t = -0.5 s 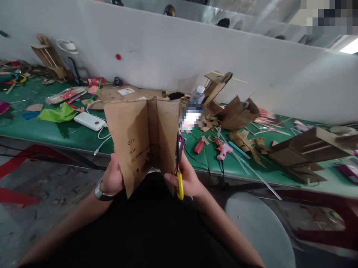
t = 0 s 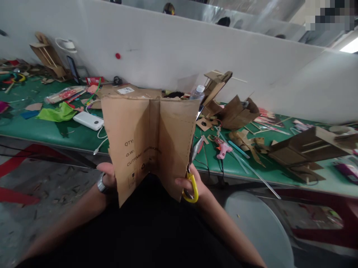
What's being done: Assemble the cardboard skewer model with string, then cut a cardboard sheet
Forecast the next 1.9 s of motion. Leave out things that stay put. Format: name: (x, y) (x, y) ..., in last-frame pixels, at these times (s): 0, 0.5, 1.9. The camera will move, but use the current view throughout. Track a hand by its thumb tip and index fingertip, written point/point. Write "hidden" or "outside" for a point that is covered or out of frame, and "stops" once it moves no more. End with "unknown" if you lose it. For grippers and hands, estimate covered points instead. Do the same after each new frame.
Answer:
printed brown cardboard sheet: (150, 145) (154, 152) (150, 149)
yellow-handled scissors: (191, 173) (178, 171) (181, 161)
left hand: (101, 161)/(139, 153) (138, 151)/(147, 144) (134, 155)/(133, 162)
right hand: (173, 179)/(173, 156) (163, 176)/(159, 151) (165, 160)/(172, 157)

